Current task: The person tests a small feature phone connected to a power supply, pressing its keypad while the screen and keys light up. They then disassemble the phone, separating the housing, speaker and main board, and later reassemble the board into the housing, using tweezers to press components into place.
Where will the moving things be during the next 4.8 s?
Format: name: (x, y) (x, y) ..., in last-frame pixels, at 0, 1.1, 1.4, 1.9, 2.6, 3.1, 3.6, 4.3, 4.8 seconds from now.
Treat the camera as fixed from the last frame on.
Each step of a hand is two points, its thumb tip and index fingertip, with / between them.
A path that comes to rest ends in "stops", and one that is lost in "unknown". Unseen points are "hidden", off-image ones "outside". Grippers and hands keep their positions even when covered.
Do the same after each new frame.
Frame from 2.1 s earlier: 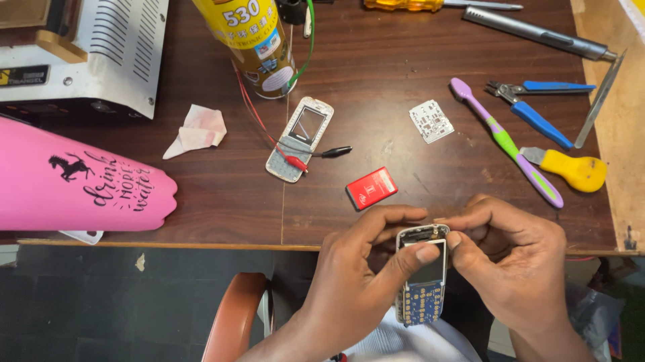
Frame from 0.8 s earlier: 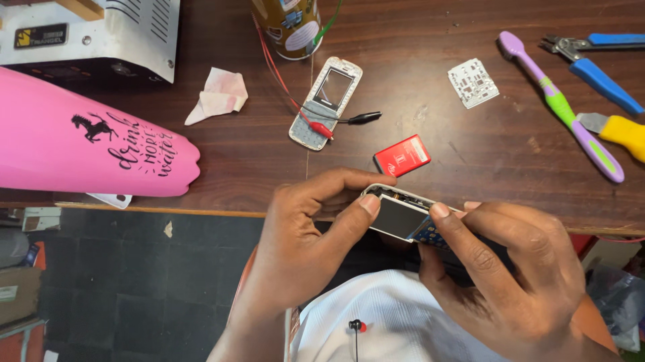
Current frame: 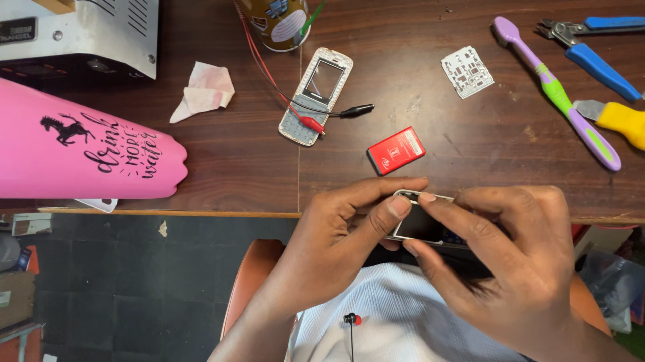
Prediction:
opened phone body with blue circuit board and screen: (443, 221) (449, 222) (452, 225) (452, 227) (442, 227) (436, 229) (440, 243) (425, 232) (434, 204)
left hand: (402, 207)/(422, 187) (410, 212)/(422, 182) (413, 215)/(427, 196) (420, 211)/(426, 192) (432, 234)/(426, 207) (435, 232)/(428, 206) (440, 252)/(435, 226) (429, 238)/(420, 202) (421, 205)/(421, 177)
right hand: (411, 243)/(432, 201) (451, 223)/(449, 197) (451, 226)/(450, 200) (449, 228)/(453, 202) (452, 242)/(456, 217) (445, 240)/(444, 217) (452, 254)/(455, 230) (447, 246)/(445, 219) (454, 226)/(461, 160)

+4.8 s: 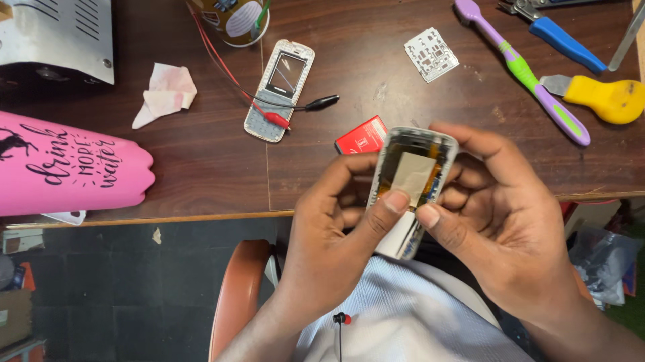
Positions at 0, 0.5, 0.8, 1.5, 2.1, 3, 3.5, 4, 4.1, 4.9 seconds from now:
opened phone body with blue circuit board and screen: (408, 193) (410, 186) (409, 189) (416, 178) (433, 206) (448, 200) (468, 206) (472, 214) (473, 213) (475, 222)
left hand: (394, 195)/(394, 166) (421, 208)/(403, 156) (417, 213)/(409, 174) (421, 201)/(409, 167) (417, 193)/(423, 162) (436, 207)/(441, 168) (460, 220)/(456, 198) (456, 226)/(461, 214) (457, 223)/(459, 215) (458, 220)/(458, 223)
right hand: (429, 213)/(432, 146) (438, 195)/(434, 158) (431, 196)/(434, 169) (433, 191)/(437, 169) (445, 206)/(440, 177) (458, 194)/(455, 165) (463, 199)/(466, 185) (461, 204)/(469, 189) (461, 206)/(467, 185) (495, 205)/(464, 191)

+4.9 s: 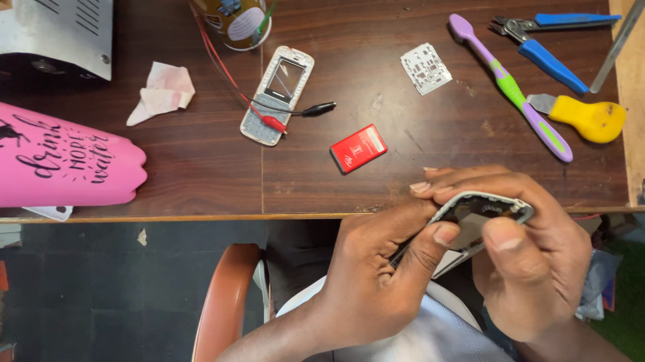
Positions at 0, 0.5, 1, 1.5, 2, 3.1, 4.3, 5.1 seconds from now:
opened phone body with blue circuit board and screen: (464, 231) (467, 234) (465, 241) (448, 243) (441, 248) (448, 258) (378, 191) (394, 202)
left hand: (447, 229)/(447, 232) (458, 231)/(457, 235) (412, 223)/(472, 229) (414, 231)/(458, 221) (419, 239)/(457, 227) (414, 233)/(461, 236) (375, 208)/(377, 172) (361, 200)/(389, 182)
right hand: (483, 216)/(453, 201) (501, 214)/(461, 206) (524, 182)/(467, 185) (492, 184)/(444, 178) (513, 182)/(439, 181) (554, 206)/(439, 191) (442, 211)/(449, 174) (410, 239)/(431, 203)

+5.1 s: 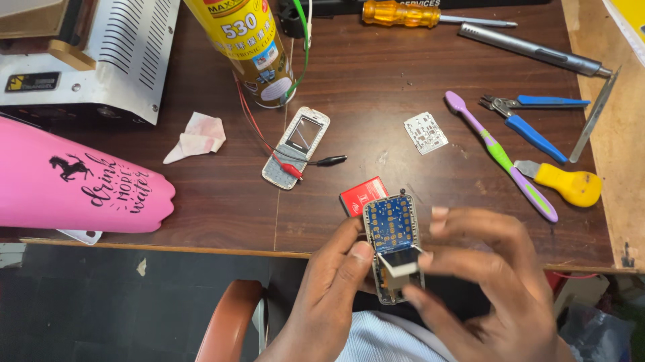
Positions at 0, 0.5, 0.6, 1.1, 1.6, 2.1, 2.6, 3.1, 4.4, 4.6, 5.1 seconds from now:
opened phone body with blue circuit board and screen: (395, 247) (408, 271) (409, 278) (422, 282) (427, 284) (433, 290) (431, 294) (422, 284) (417, 277) (415, 276) (432, 284)
left hand: (365, 244)/(392, 228) (398, 281)/(401, 242) (400, 287)/(404, 249) (406, 296)/(412, 268) (412, 288)/(417, 269) (407, 288)/(420, 276) (402, 287)/(418, 277) (391, 264)/(420, 258) (360, 251)/(434, 244) (361, 261)/(432, 249) (387, 288)/(425, 281)
right hand: (410, 284)/(429, 251) (436, 263)/(435, 220) (436, 270)/(433, 227) (455, 287)/(444, 258) (464, 263)/(443, 237) (478, 267)/(445, 246) (477, 272)/(449, 250) (468, 272)/(442, 246) (466, 266)/(462, 225) (485, 250)/(517, 227) (475, 271)/(487, 263)

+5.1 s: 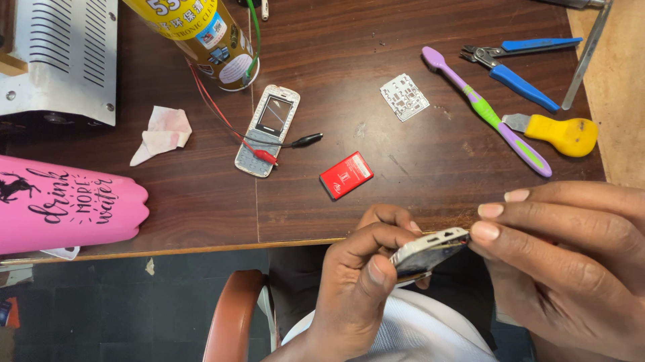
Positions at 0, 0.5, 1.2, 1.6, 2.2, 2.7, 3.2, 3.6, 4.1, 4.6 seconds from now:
opened phone body with blue circuit board and screen: (425, 256) (423, 272) (428, 271) (432, 274) (405, 179) (394, 159) (392, 168) (399, 171) (410, 177) (409, 192)
left hand: (377, 268)/(420, 253) (386, 302)/(415, 264) (389, 304)/(418, 262) (387, 305)/(420, 264) (371, 187)/(405, 176) (361, 158)/(396, 154) (355, 165)/(396, 160) (364, 181)/(398, 167) (374, 197)/(403, 181) (374, 196)/(406, 183)
right hand: (469, 237)/(479, 229) (478, 251)/(492, 248) (459, 258)/(489, 250) (460, 263)/(511, 257) (434, 154)/(455, 141) (424, 146)/(443, 133) (422, 151)/(450, 134) (430, 161)/(453, 149) (440, 174)/(463, 164) (442, 184)/(446, 155)

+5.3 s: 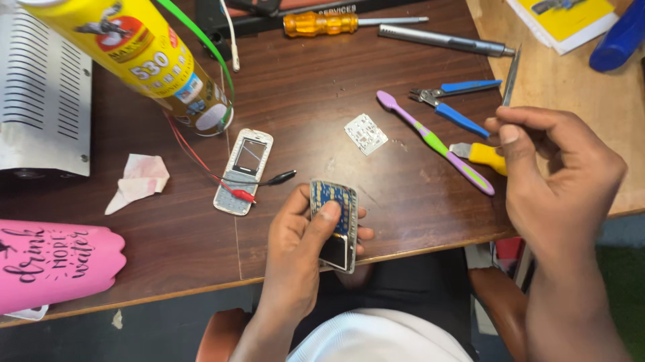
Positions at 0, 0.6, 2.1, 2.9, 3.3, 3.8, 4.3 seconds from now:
opened phone body with blue circuit board and screen: (334, 225) (352, 214) (352, 222) stops
long metal tweezers: (511, 80) (528, 97) (470, 256) (456, 263) (458, 263) (460, 265) (448, 267)
left hand: (336, 203)/(341, 198) (358, 204)/(366, 177) (357, 214)/(362, 191) (359, 218)/(363, 197) (361, 217)/(366, 195) (362, 221)/(366, 198) (363, 221)/(364, 200)
right hand: (505, 132)/(502, 118) (539, 100)/(532, 93) (408, 227)/(421, 210) (390, 217)/(399, 199) (394, 220)/(404, 203) (403, 225)/(418, 207) (401, 230)/(417, 215)

